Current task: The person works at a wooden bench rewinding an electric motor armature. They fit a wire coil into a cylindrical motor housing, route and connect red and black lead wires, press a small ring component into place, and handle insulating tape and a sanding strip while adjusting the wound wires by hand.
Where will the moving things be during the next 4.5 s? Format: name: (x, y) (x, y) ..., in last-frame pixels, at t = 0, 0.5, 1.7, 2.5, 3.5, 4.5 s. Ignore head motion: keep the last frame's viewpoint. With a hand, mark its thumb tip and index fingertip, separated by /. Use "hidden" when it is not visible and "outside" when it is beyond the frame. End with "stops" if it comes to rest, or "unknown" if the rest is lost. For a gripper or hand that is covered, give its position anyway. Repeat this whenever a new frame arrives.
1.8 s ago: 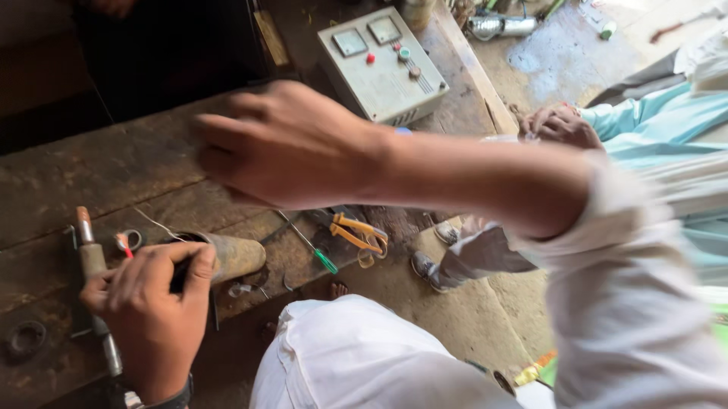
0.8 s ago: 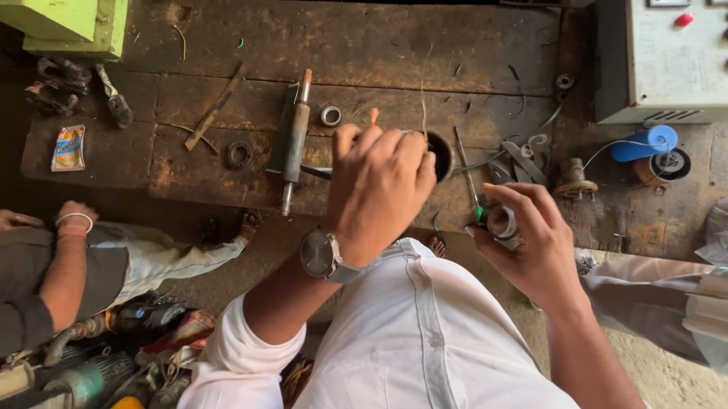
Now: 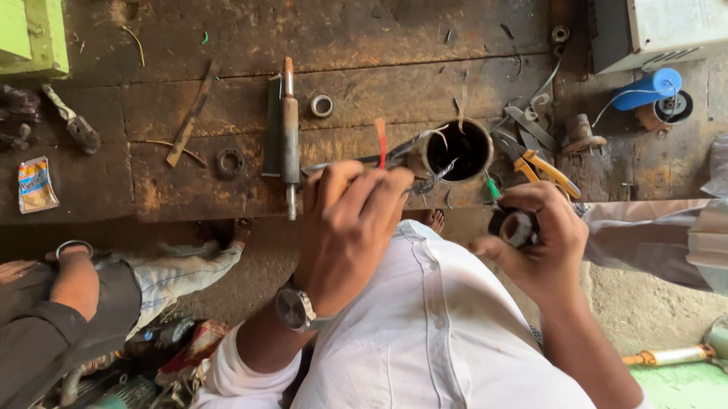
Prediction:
black cable with red and black leads: (341, 165) (316, 172) (325, 176) (370, 154) (358, 148) (354, 143)
black insulating tape roll: (514, 226) (446, 216) (403, 174) (403, 182) (391, 165) (429, 142)
left hand: (405, 199)/(410, 178) (393, 209)/(402, 181) (407, 211)/(389, 185) (401, 199)/(399, 175) (395, 185)/(378, 183) (420, 186)/(400, 177)
right hand: (471, 240)/(510, 198) (446, 233)/(472, 212) (424, 202)/(436, 178) (396, 212)/(402, 203) (395, 226)/(398, 184) (453, 166)/(439, 148)

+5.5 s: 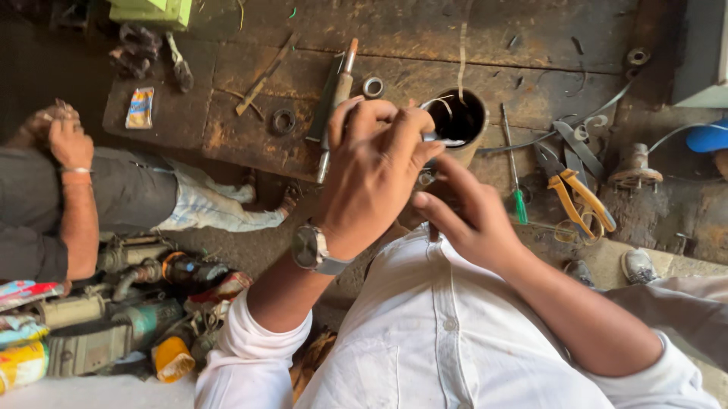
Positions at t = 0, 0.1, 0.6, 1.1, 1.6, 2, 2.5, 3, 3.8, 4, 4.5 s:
black cable with red and black leads: (402, 107) (406, 108) (392, 109) (408, 113) (412, 108) (420, 93) (414, 88) (398, 100) (404, 99) (419, 99) (347, 148)
black insulating tape roll: (430, 153) (433, 151) (451, 136) (447, 124) (438, 119) (443, 166) (438, 159) (504, 157) hidden hidden hidden
left hand: (439, 143)/(427, 126) (432, 146)/(429, 122) (414, 155)/(416, 142) (422, 166)/(433, 148) (427, 157)/(457, 120) (436, 146)/(447, 117) (448, 131)/(432, 128) (426, 147)/(419, 128) (438, 130)/(428, 126) (435, 143)/(448, 122) (467, 126)/(463, 109)
right hand: (419, 193)/(419, 158) (413, 183)/(408, 166) (471, 157)/(459, 134) (465, 153)/(463, 135) (449, 178)/(452, 143) (436, 163)/(414, 142) (438, 152)/(427, 157) (558, 153)/(531, 173) (439, 159)/(443, 137) (462, 140)/(466, 122) (457, 145)/(480, 127)

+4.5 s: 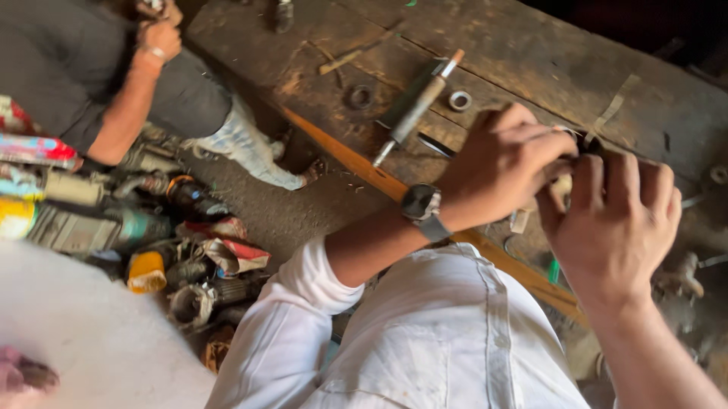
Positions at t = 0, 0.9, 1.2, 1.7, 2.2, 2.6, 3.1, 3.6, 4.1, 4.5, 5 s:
cylindrical metal motor housing: (580, 148) (601, 152) (607, 153) (624, 190) (577, 166) (578, 159) (578, 159) (566, 153) (536, 155) (553, 157) (555, 161)
black cable with red and black leads: (436, 144) (437, 148) (438, 147) (445, 153) (441, 153) (445, 142) (506, 171) (434, 124) (425, 124) (424, 116) (431, 127)
black insulating tape roll: hidden hidden (592, 235) (596, 275) hidden hidden hidden hidden hidden hidden hidden
tan tape roll: hidden hidden (569, 238) (566, 249) (614, 149) (659, 55) hidden hidden hidden hidden hidden
left hand: (563, 170)/(567, 153) (607, 189)/(621, 160) (614, 194)/(631, 178) (622, 243)/(648, 225) (579, 218)/(591, 199) (582, 204)/(573, 193) (522, 180)/(523, 152) (482, 238)/(472, 216) (450, 245)/(457, 232) (463, 217)/(470, 209) (479, 247)/(481, 242)
right hand: (547, 183)/(582, 175) (613, 199)/(630, 202) (620, 191)/(625, 202) (637, 271)/(641, 269) (663, 268)/(667, 264) (683, 207)/(694, 197) (616, 240)/(625, 227) (549, 212)/(559, 197) (520, 223)/(528, 209) (541, 228)/(557, 209) (540, 221)/(555, 203)

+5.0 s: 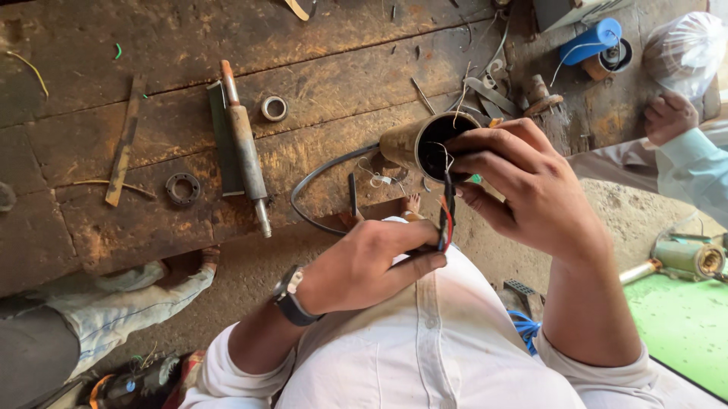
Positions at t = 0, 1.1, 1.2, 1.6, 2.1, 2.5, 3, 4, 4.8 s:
cylindrical metal motor housing: (432, 145) (435, 135) (435, 133) (438, 133) (438, 136) (437, 139) (439, 141) (441, 121) (442, 140)
black cable with red and black leads: (295, 197) (317, 224) (322, 227) (326, 232) (330, 233) (308, 228) (298, 223) (325, 211) (307, 219)
left hand: (442, 262)/(435, 248) (430, 227)/(415, 229) (428, 226)/(413, 227) (421, 221)/(404, 213) (440, 230)/(430, 221) (436, 221)/(420, 212) (439, 224)/(422, 198) (504, 154)/(499, 140) (449, 232)/(424, 216)
right hand: (456, 187)/(457, 167) (448, 173)/(438, 157) (447, 174)/(437, 155) (441, 176)/(438, 167) (457, 154)/(457, 140) (457, 149)/(432, 149) (471, 176)/(452, 171) (566, 147)/(571, 142) (502, 201)/(508, 181)

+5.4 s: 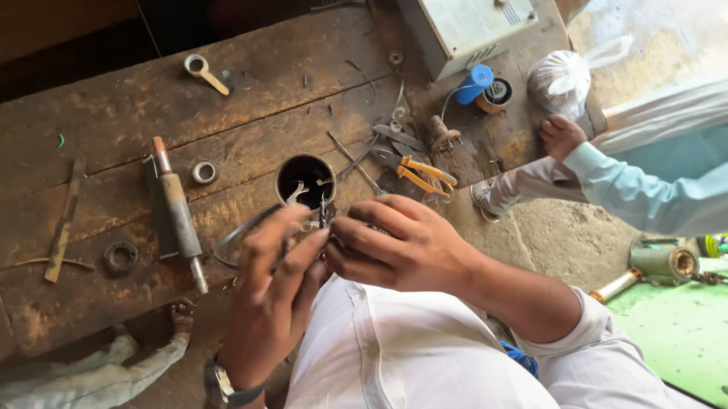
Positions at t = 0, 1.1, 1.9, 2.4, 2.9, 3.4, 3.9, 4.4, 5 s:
cylindrical metal motor housing: (305, 185) (311, 180) (315, 179) stops
black cable with red and black leads: (218, 251) (192, 258) (194, 253) stops
left hand: (315, 263)/(307, 229) (351, 245)/(346, 236) (361, 249)/(358, 233) (366, 251)/(365, 233) (360, 252)/(366, 230) (357, 249)/(362, 228) stops
right hand: (348, 252)/(330, 247) (395, 241)/(389, 235) (392, 244)/(390, 240) (389, 241)/(386, 239) (380, 242)/(392, 209) (390, 240)/(382, 225) (384, 251)/(392, 226) (387, 244)/(388, 247) (394, 246)/(392, 242)

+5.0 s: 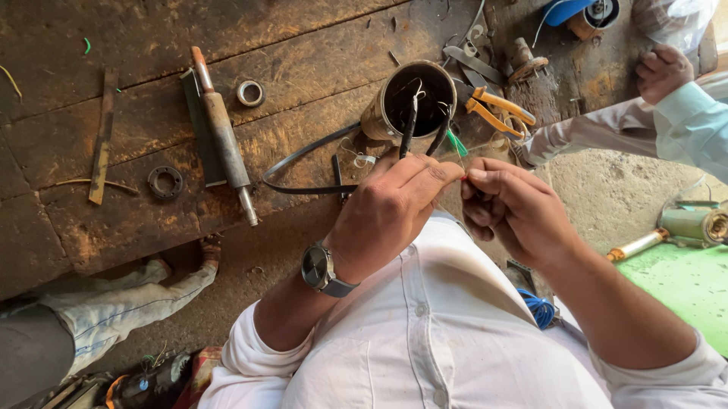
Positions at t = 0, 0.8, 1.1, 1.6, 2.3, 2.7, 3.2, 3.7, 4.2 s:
left hand: (438, 190)/(459, 165) (441, 193)/(457, 170) (440, 191)/(455, 167) (438, 190)/(453, 169) (431, 189)/(444, 173) (429, 189)/(441, 174) stops
right hand: (475, 188)/(471, 184) (476, 194)/(491, 166) (463, 187)/(472, 178) (466, 187)/(473, 172) (448, 199)/(455, 183) (455, 199)/(461, 172) (457, 194)/(463, 166) (438, 211)/(436, 187) (436, 207)/(435, 180)

